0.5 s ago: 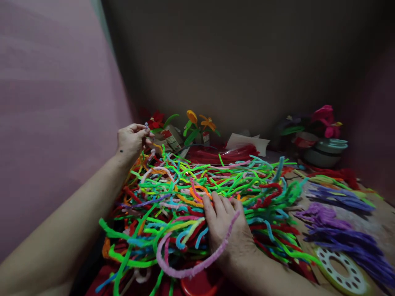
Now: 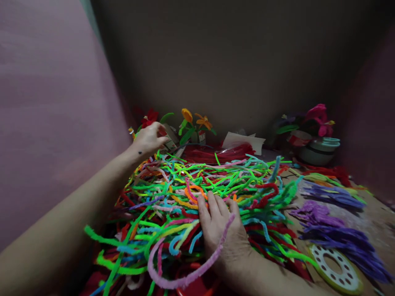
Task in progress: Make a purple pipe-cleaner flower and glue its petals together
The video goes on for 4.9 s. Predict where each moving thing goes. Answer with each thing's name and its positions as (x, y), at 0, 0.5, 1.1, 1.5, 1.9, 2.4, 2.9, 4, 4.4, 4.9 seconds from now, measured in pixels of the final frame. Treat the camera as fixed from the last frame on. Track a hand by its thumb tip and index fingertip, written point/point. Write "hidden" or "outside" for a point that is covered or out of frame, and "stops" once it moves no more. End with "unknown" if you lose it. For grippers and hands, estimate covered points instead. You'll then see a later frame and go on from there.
left hand: (170, 140)/(170, 133) (225, 180)/(229, 183) (226, 159)/(222, 163) (224, 155)/(221, 160) (225, 155)/(219, 160) (225, 147)/(221, 153) (217, 151)/(214, 154) (203, 163)/(206, 162) (207, 168)/(224, 157) (207, 183)/(209, 183)
right hand: (204, 218)/(200, 196) (205, 215)/(200, 201) (204, 214)/(199, 196) (203, 213)/(199, 196) (204, 212)/(199, 196) (203, 214)/(199, 198) (204, 215)/(200, 195) (203, 221)/(194, 203) (203, 224)/(193, 205) (200, 227)/(192, 208)

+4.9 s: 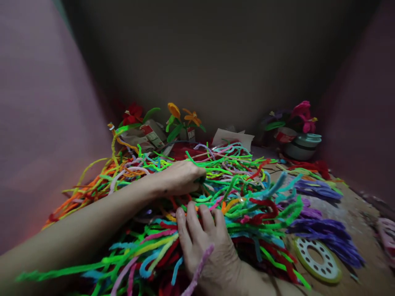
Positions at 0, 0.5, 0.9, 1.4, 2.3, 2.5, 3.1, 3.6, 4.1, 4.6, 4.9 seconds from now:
left hand: (196, 182)/(198, 183) (199, 171)/(203, 169) (197, 177)/(202, 175) (184, 216)/(182, 230) (194, 181)/(191, 183) (190, 177)/(187, 180) (204, 204)/(204, 205) (198, 192)/(194, 197) (200, 197)/(193, 200) (193, 200)/(189, 205) (192, 201)/(188, 204)
right hand: (187, 231)/(179, 210) (189, 230)/(179, 208) (187, 234)/(178, 214) (192, 244)/(183, 215) (185, 246)/(178, 218) (185, 246)/(177, 217) (184, 245)/(181, 245) (184, 246)/(178, 223) (183, 245)/(179, 228) (184, 246)/(180, 235) (183, 246)/(180, 235)

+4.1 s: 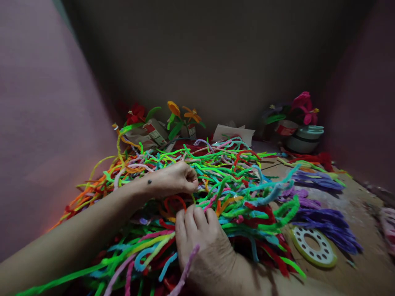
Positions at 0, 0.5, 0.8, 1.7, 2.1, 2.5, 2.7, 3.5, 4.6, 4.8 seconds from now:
lavender pipe cleaner: hidden hidden hidden (184, 171) (220, 82) outside (367, 184) outside hidden hidden
pile of multicolored pipe cleaners: (185, 197) (185, 199) (184, 198) (187, 197) (180, 192) (175, 195) (170, 198) stops
left hand: (198, 189)/(192, 192) (191, 192)/(188, 196) (190, 192)/(186, 196) (178, 160)/(169, 163) (170, 112)/(155, 109) (388, 221)/(394, 244) (337, 189)/(347, 210) outside/(383, 166) unknown
right hand: (183, 232)/(179, 218) (183, 233)/(180, 224) (183, 233)/(180, 224) (185, 228)/(180, 209) (186, 206)/(178, 198) unknown

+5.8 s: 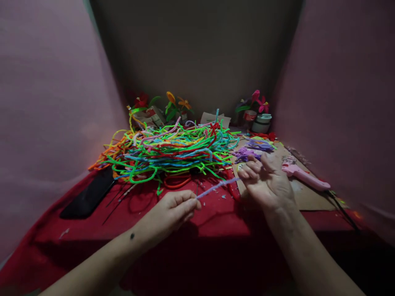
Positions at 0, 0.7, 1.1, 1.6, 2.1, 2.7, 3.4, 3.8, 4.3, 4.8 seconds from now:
lavender pipe cleaner: (231, 181) (249, 174) (235, 181) (221, 165) (221, 144) (237, 143) (231, 147) (230, 147) (236, 145) (234, 143)
scissors with red and yellow handles: (180, 179) (180, 179) (180, 179) (180, 179) (180, 179) (188, 174) (185, 174) (177, 179) (190, 161) (189, 166)
pile of multicolored pipe cleaners: (170, 151) (170, 151) (172, 151) (170, 141) (168, 141) (172, 140) stops
left hand: (199, 201)/(198, 213) (210, 200)/(208, 208) (182, 170)/(187, 158) (189, 136)/(190, 129) (190, 134)/(192, 129) (185, 175)/(184, 176) (178, 175)/(179, 175) (172, 179)/(175, 174) (185, 168)/(190, 161) (184, 172)/(188, 163)
right hand: (260, 154)/(257, 157) (224, 191)/(223, 191) (218, 192)/(218, 195) (203, 181)/(203, 187) (193, 159)/(193, 161) (209, 153)/(209, 154) (210, 152)/(210, 154) (216, 147)/(218, 148) (211, 149)/(211, 147) (211, 149)/(214, 148)

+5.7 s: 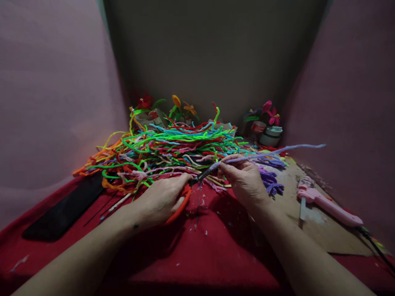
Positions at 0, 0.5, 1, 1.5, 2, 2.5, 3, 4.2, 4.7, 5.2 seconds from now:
lavender pipe cleaner: (259, 155) (250, 159) (255, 159) (252, 158) (259, 156) (253, 158) (252, 157) (250, 160) (249, 156) (263, 173)
scissors with red and yellow handles: (190, 185) (193, 186) (193, 186) (192, 187) (192, 187) (192, 187) (192, 188) (194, 187) (186, 169) (186, 169)
left hand: (188, 192)/(195, 185) (187, 193)/(195, 184) (188, 193)/(193, 187) (186, 193)/(192, 189) (184, 194)/(190, 188) (185, 194)/(195, 184) (184, 196)/(193, 186) (186, 200)/(192, 191) (202, 184)/(203, 177) (203, 181)/(200, 171)
right hand: (221, 163)/(225, 162) (220, 166)/(225, 165) (220, 167)/(224, 166) (219, 168)/(224, 167) (224, 164)/(225, 164) (219, 165)/(220, 170) (220, 165)/(219, 171) (218, 166)/(218, 174) (213, 173)/(209, 177) (207, 177)/(206, 179)

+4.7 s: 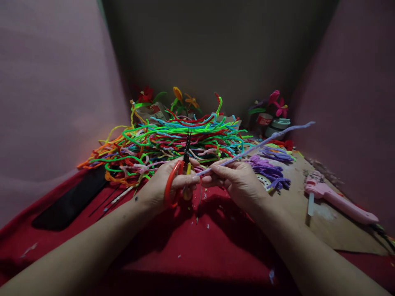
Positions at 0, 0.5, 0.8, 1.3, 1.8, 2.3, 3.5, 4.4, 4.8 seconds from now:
lavender pipe cleaner: (254, 148) (269, 165) (265, 155) (260, 162) (251, 165) (253, 165) (266, 153) (257, 157) (254, 157)
scissors with red and yellow handles: (186, 161) (186, 161) (188, 161) (184, 160) (186, 167) (182, 164) (191, 174) stops
left hand: (203, 177)/(205, 170) (204, 174)/(201, 164) (205, 173)/(201, 163) (202, 172)/(199, 163) (200, 176)/(196, 161) (200, 173)/(195, 160) (188, 183)/(198, 165) (186, 182)/(194, 166) (187, 185)/(195, 172)
right hand: (215, 166)/(211, 170) (208, 170)/(208, 172) (210, 170)/(210, 171) (209, 172)/(210, 170) (212, 167)/(211, 168) (214, 167)/(213, 169) (220, 159)/(220, 161) stops

